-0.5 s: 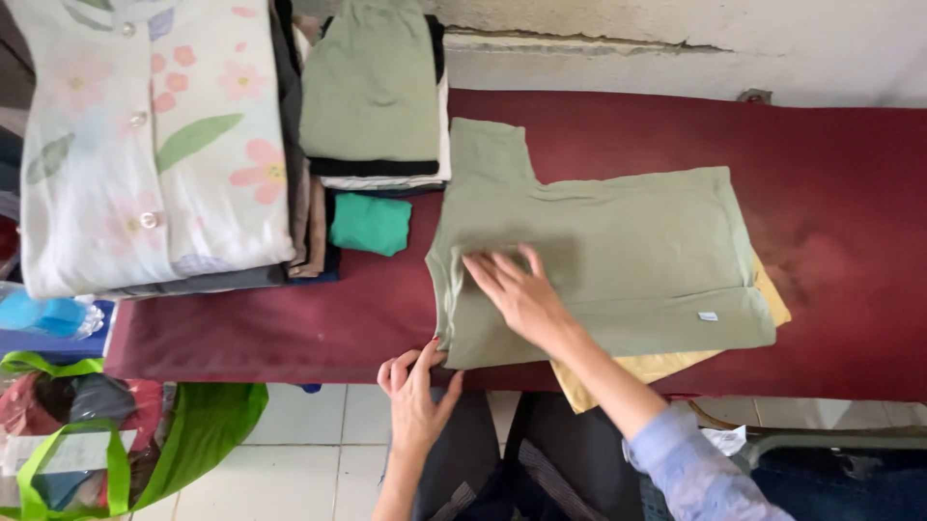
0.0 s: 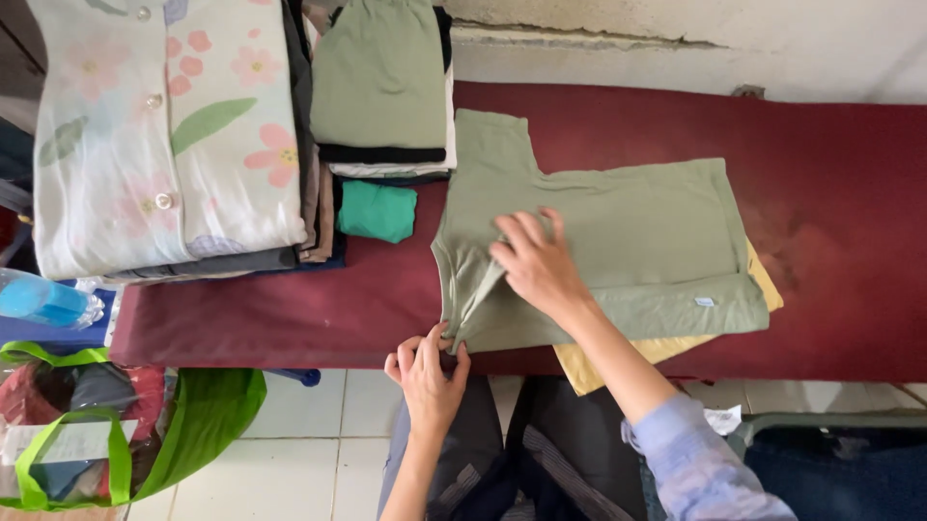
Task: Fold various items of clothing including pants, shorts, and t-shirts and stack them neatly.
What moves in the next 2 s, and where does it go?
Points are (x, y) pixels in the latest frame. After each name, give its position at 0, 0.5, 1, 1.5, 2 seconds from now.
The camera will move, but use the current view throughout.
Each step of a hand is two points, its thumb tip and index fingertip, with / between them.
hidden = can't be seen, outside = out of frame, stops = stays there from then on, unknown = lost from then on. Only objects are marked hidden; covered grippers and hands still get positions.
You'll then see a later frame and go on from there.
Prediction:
sage green t-shirt: (597, 249) (591, 239) (590, 236) (588, 240) (585, 232)
left hand: (462, 346)/(443, 323) (458, 348)/(465, 337) (464, 349)/(468, 336) (517, 306)/(501, 302) (510, 285)/(498, 279)
right hand: (506, 266)/(500, 256) (572, 336)/(560, 323) (581, 299)/(566, 267) (736, 284)/(739, 268) (728, 247)/(733, 239)

